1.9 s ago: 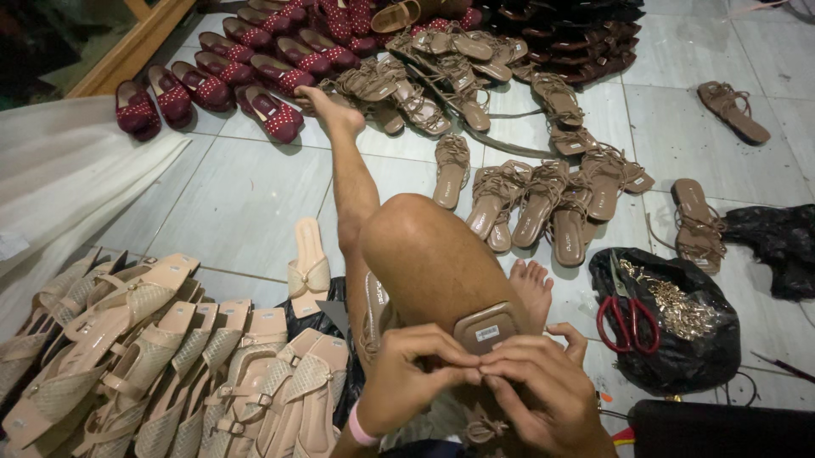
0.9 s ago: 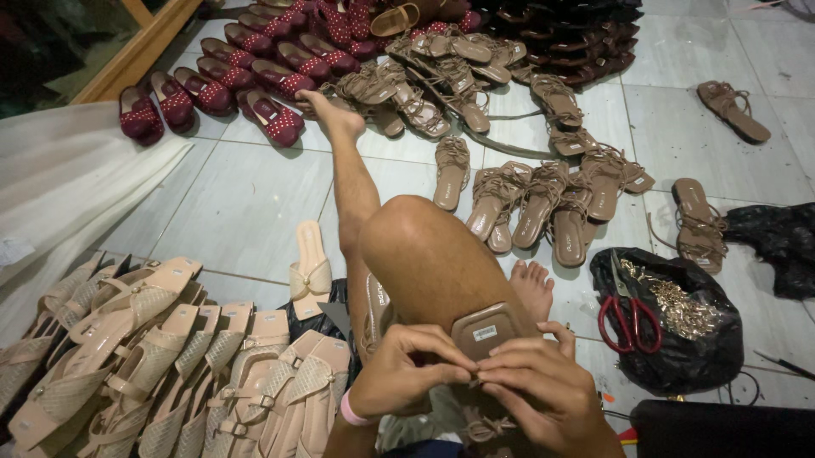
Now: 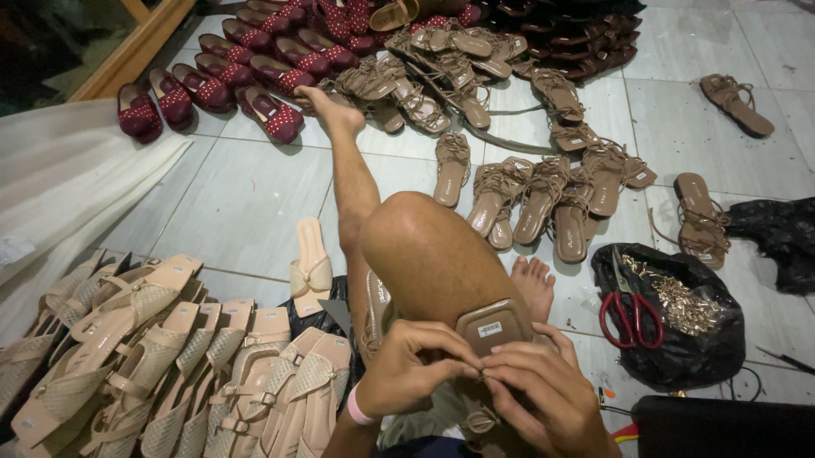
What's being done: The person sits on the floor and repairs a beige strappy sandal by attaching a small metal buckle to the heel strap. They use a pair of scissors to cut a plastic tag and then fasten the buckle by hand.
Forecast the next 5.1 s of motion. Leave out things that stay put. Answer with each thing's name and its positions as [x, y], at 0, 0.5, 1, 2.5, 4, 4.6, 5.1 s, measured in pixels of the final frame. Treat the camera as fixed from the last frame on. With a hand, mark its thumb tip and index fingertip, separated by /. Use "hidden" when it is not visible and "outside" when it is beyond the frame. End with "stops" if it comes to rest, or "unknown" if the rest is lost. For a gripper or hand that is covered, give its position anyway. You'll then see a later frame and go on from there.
small gold metal buckle: [481, 371] [484, 376] hidden [491, 379] [488, 377] [488, 385] [488, 389]
left hand: [468, 371]/[474, 366] [468, 369]/[478, 368] [471, 376]/[480, 369] [473, 376]/[485, 370] [481, 385]/[482, 374] [475, 388]/[482, 377] [475, 391]/[482, 379]

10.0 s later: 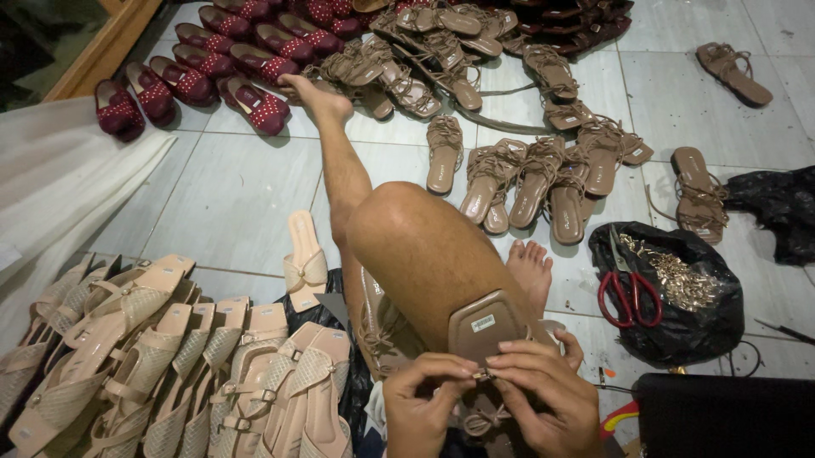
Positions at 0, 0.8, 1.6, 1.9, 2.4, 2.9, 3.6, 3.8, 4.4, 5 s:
small gold metal buckle: [481, 374] [489, 375] [491, 374] [494, 373] [492, 374] [489, 369] [492, 362] [494, 365] [490, 360] [487, 361]
left hand: [468, 379]/[465, 373] [476, 377]/[477, 377] [474, 371]/[480, 366] [473, 374]/[481, 366] [472, 375]/[479, 365] [475, 367]/[477, 362] [475, 361]/[479, 356] stops
right hand: [496, 381]/[496, 373] [498, 380]/[495, 371] [504, 380]/[499, 358] [510, 375]/[507, 357] [514, 380]/[503, 360] [504, 370]/[505, 356] [508, 357]/[506, 345] [508, 371]/[508, 352] [506, 364]/[504, 349] [507, 363]/[504, 351]

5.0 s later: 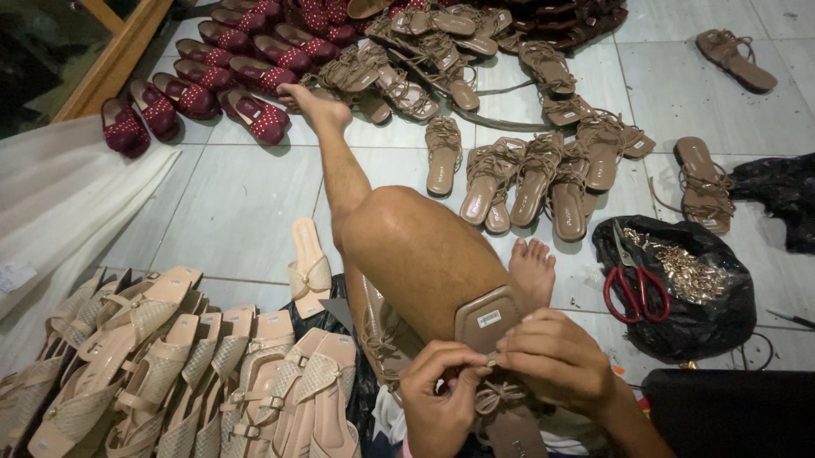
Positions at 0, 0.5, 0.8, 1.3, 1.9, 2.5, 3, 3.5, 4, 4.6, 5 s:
left hand: [481, 361]/[481, 359] [478, 359]/[479, 359] [477, 361]/[479, 354] [477, 361]/[474, 357] [480, 367]/[475, 358] [481, 370]/[475, 363] [465, 373]/[476, 368] [468, 369]/[476, 360] [470, 368]/[474, 362] [469, 370]/[471, 366] [465, 374]/[470, 369]

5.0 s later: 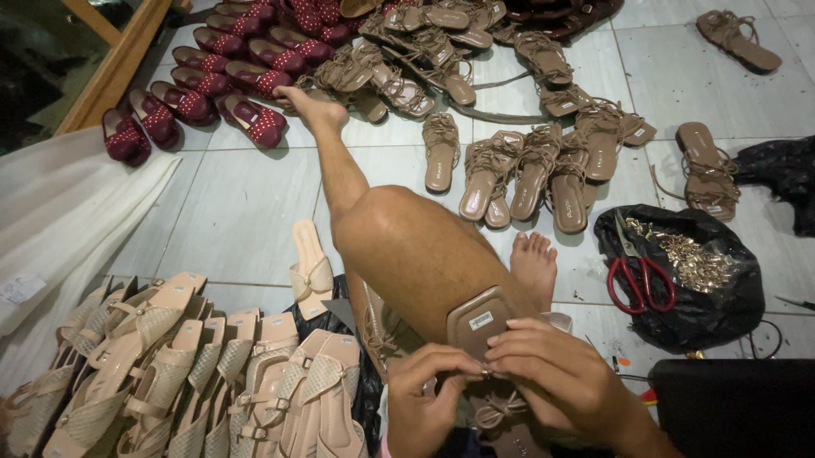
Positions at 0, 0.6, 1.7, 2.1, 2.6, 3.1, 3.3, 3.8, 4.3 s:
right hand: [507, 374]/[502, 360] [509, 376]/[503, 366] [514, 368]/[510, 352] [510, 373]/[508, 362] [512, 374]/[505, 342] [497, 379]/[495, 355] [501, 376]/[492, 357] [494, 373]/[485, 353] [488, 377]/[489, 357]

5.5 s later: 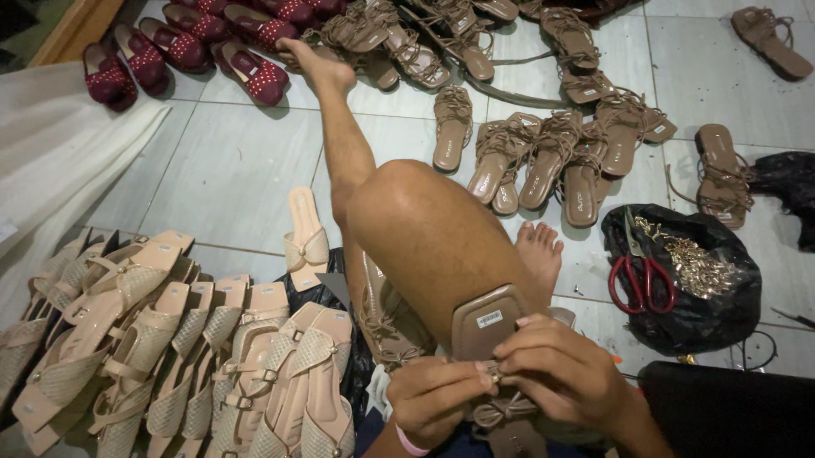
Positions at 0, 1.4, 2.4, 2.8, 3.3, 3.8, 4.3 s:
small gold metal buckle: [495, 378] [509, 385] [517, 384] [517, 377] [516, 381] [514, 382] [509, 375]
left hand: [479, 388]/[484, 378] [495, 393]/[500, 391] [501, 394]/[504, 387] [502, 394]/[511, 383] [497, 396]/[509, 388] [508, 396]/[498, 383] [484, 391]/[497, 379]
right hand: [506, 379]/[511, 361] [521, 384]/[523, 368] [534, 379]/[527, 367] [527, 374]/[529, 361] [528, 383]/[525, 363] [526, 375]/[531, 362] [519, 379]/[525, 362]

